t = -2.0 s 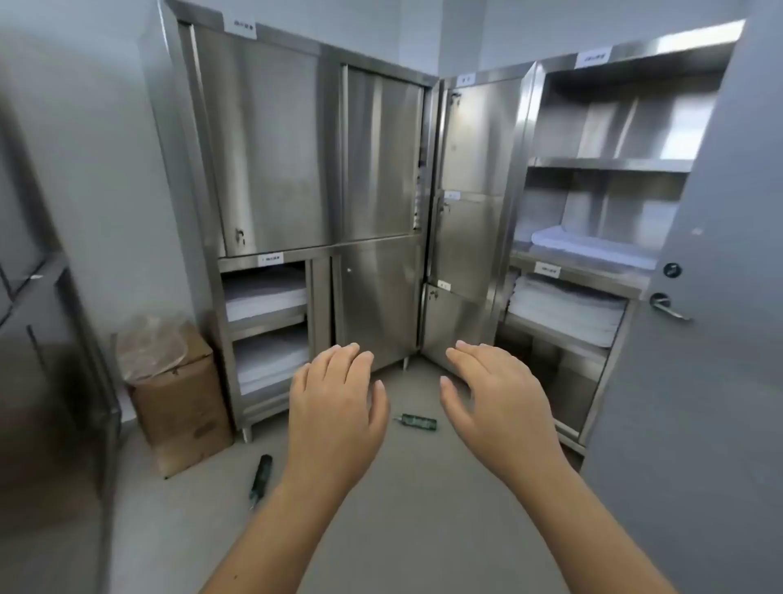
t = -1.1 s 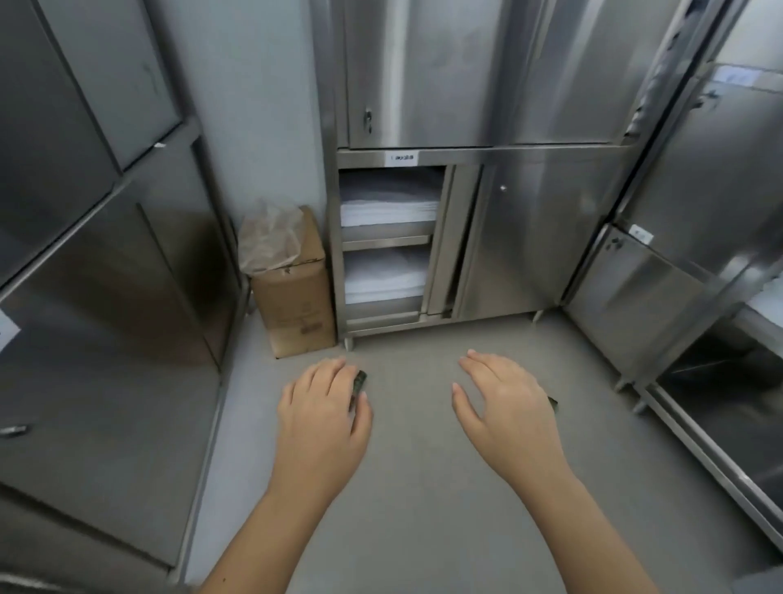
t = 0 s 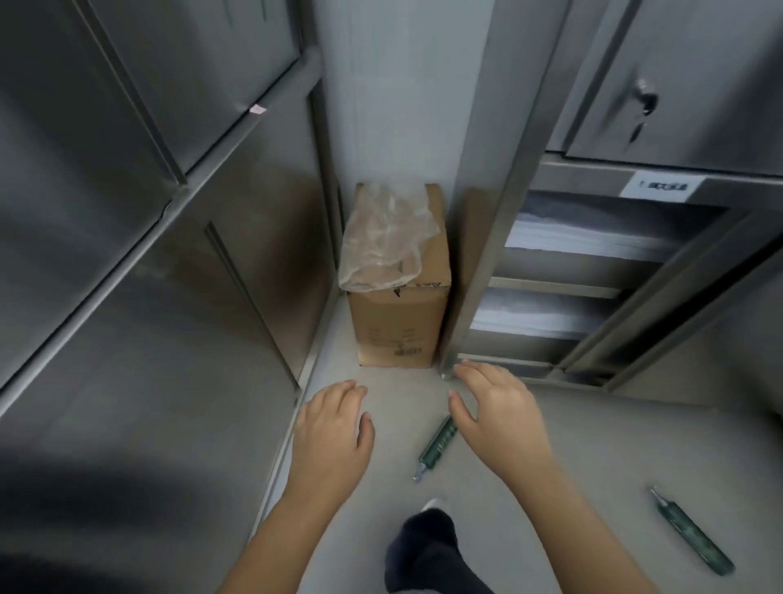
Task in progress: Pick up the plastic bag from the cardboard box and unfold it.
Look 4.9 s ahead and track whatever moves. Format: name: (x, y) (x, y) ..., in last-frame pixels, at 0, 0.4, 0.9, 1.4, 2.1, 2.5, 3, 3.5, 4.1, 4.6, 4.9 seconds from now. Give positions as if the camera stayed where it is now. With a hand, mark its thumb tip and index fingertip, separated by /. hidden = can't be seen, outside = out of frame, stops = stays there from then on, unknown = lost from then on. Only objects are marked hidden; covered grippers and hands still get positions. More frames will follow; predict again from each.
clear plastic bag: (384, 239) (384, 239) (384, 239) (384, 239) (382, 229) (371, 231) (396, 255) (394, 267) (388, 344) (414, 446) (395, 515)
left hand: (363, 415)/(364, 402) (394, 305)/(389, 296) (385, 241)/(385, 236) (385, 221)/(385, 219) (391, 206)/(391, 210) (398, 190)/(393, 178) (409, 172)/(407, 173) (412, 209)/(420, 205) (444, 279)/(450, 279) (403, 347)/(408, 356) (358, 418)/(362, 426)
right hand: (453, 392)/(457, 378) (469, 303)/(470, 293) (435, 238)/(437, 226) (435, 237)/(436, 226) (418, 206)/(417, 206) (423, 154)/(420, 151) (449, 132)/(444, 123) (492, 152)/(485, 143) (538, 252)/(536, 244) (514, 351)/(511, 346) (485, 422)/(480, 423)

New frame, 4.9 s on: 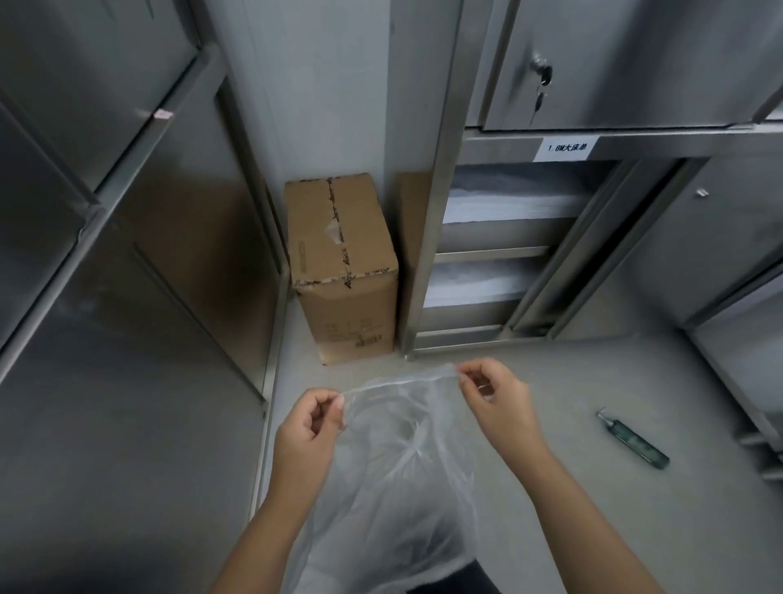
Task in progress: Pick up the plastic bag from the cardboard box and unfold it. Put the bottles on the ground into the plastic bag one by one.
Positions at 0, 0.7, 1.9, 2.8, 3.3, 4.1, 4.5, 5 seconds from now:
clear plastic bag: (389, 487) (440, 479) (359, 400) (355, 416) (354, 421) (361, 423) (367, 418) (382, 420)
dark green pump bottle: (415, 418) (415, 418) (415, 418) (415, 418) (415, 418) (422, 426) (428, 426) (434, 422)
left hand: (341, 399)/(347, 405) (394, 393)/(405, 396) (342, 382)/(348, 382) (377, 419)/(380, 420) (375, 427)/(379, 429) (383, 430)/(387, 432) (388, 418)/(392, 420) (408, 403)/(413, 404)
right hand: (458, 375)/(455, 375) (485, 351)/(480, 351) (376, 356)/(373, 356) (416, 407)/(414, 405) (418, 422)/(411, 411) (435, 430)/(428, 412) (440, 432)/(435, 416) (437, 427)/(435, 412)

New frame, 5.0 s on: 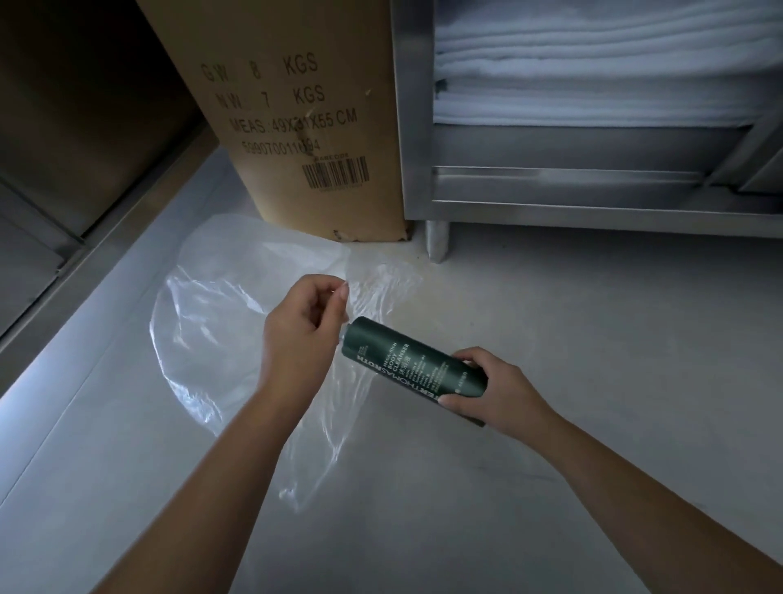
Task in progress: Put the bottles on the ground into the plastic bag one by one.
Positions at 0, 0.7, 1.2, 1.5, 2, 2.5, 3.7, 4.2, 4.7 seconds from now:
clear plastic bag: (263, 325) (261, 348) (285, 345) (304, 356) (309, 369) (315, 360) (717, 385) hidden outside
dark green pump bottle: (406, 364) (280, 392) (303, 409) (301, 408) (301, 408) (301, 408) (701, 499) outside outside
left hand: (342, 287)/(350, 289) (268, 311)/(279, 307) (284, 306)/(295, 305) (285, 309)/(298, 309) (295, 318)/(310, 318) (269, 318)/(282, 317) outside unknown
right hand: (438, 397)/(447, 356) (295, 405)/(312, 377) (346, 391)/(339, 373) (359, 410)/(354, 397) (415, 403)/(422, 390) (410, 376)/(411, 378) outside unknown

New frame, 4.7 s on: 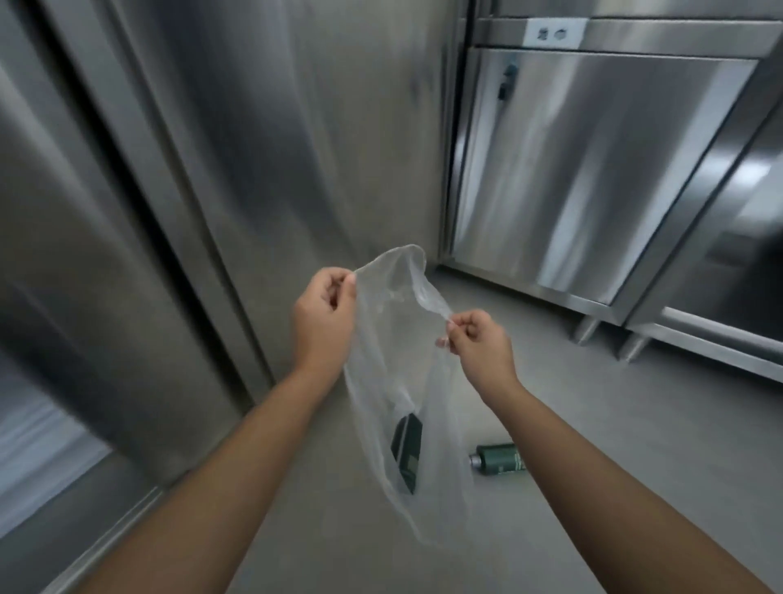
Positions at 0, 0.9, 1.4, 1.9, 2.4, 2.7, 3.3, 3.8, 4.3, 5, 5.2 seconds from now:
clear plastic bag: (406, 392) (461, 426) (507, 453) (527, 460) (539, 464) (540, 465) (546, 480) (547, 482) (536, 484) (531, 480) (528, 476)
dark green pump bottle: (406, 449) (431, 444) (431, 457) stops
dark green pump bottle: (502, 459) (502, 459) (502, 459) (502, 459) (523, 460) (527, 468) (572, 491) (672, 565) outside (526, 499) (503, 477)
left hand: (350, 274)/(359, 284) (452, 395)/(456, 406) (481, 428)/(486, 440) (494, 433)/(497, 441) (501, 427)/(505, 435) (500, 425)/(506, 434) (522, 443)/(530, 453) (547, 464)/(556, 476) (546, 470)/(555, 483) (501, 455)/(512, 467) (493, 452)/(501, 460)
right hand: (451, 324)/(447, 327) (512, 431)/(512, 431) (563, 468)/(565, 461) (563, 475)/(564, 456) (561, 474)/(557, 447) (563, 489)/(560, 456) (589, 532)/(600, 504) outside/(706, 593) outside (506, 509)/(521, 494) (483, 483)/(500, 470)

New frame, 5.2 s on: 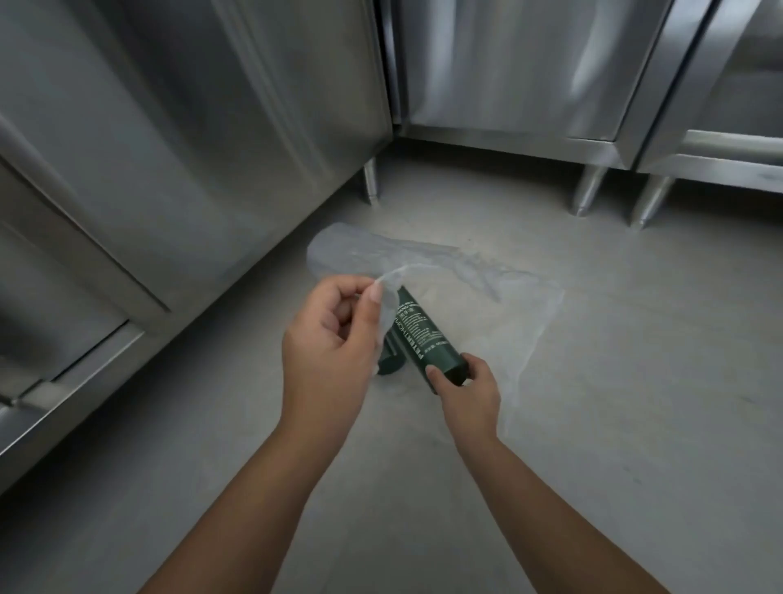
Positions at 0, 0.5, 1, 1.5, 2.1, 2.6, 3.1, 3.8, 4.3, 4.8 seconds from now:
clear plastic bag: (434, 312) (406, 320) (426, 334) (431, 347) (429, 349) (512, 358) outside hidden hidden hidden
dark green pump bottle: (390, 353) (390, 353) (390, 353) (390, 353) (390, 353) (469, 409) (640, 530) hidden hidden hidden
dark green pump bottle: (425, 337) (414, 335) (429, 359) (429, 359) (429, 359) (596, 352) hidden hidden hidden hidden
left hand: (376, 282)/(387, 291) (349, 300)/(360, 309) (373, 321)/(384, 331) (382, 334)/(390, 346) (376, 342)/(386, 354) (514, 333)/(526, 346) (737, 275)/outside unknown
right hand: (429, 364)/(457, 350) (429, 366)/(457, 349) (473, 401)/(475, 387) (512, 427)/(525, 412) (506, 420)/(511, 414) (609, 443)/(614, 441) outside unknown

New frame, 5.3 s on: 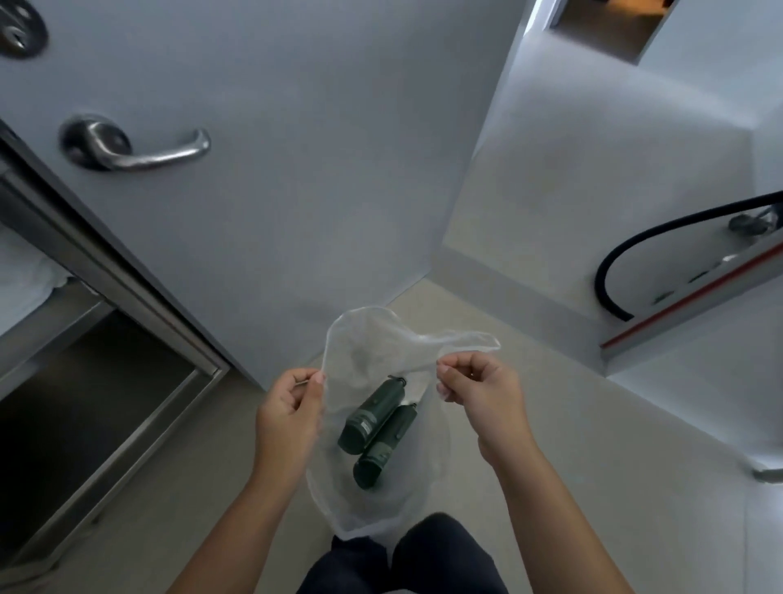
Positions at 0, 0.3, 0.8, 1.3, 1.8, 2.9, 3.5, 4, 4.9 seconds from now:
clear plastic bag: (382, 419) (350, 344) (342, 303) (412, 378) (509, 392) (636, 313) (569, 387) (474, 439) (403, 416)
dark green pump bottle: (385, 445) (341, 352) (369, 305) (454, 380) (559, 378) (658, 291) (575, 367) (492, 430) (422, 415)
dark green pump bottle: (372, 414) (327, 328) (343, 297) (430, 394) (553, 401) (668, 308) (584, 383) (497, 444) (420, 420)
left hand: (319, 373)/(326, 383) (286, 319)/(295, 324) (268, 340)/(281, 334) (374, 442)/(385, 432) (531, 479)/(532, 462) (693, 362)/(690, 351) (628, 445)/(625, 433) (506, 477)/(503, 466) (405, 405)/(406, 399)
right hand: (440, 369)/(438, 366) (387, 295)/(385, 290) (338, 256)/(335, 252) (367, 329)/(369, 328) (430, 364)/(438, 363) (577, 319)/(592, 315) (516, 402)/(528, 399) (432, 456)/(439, 451) (371, 394)/(370, 394)

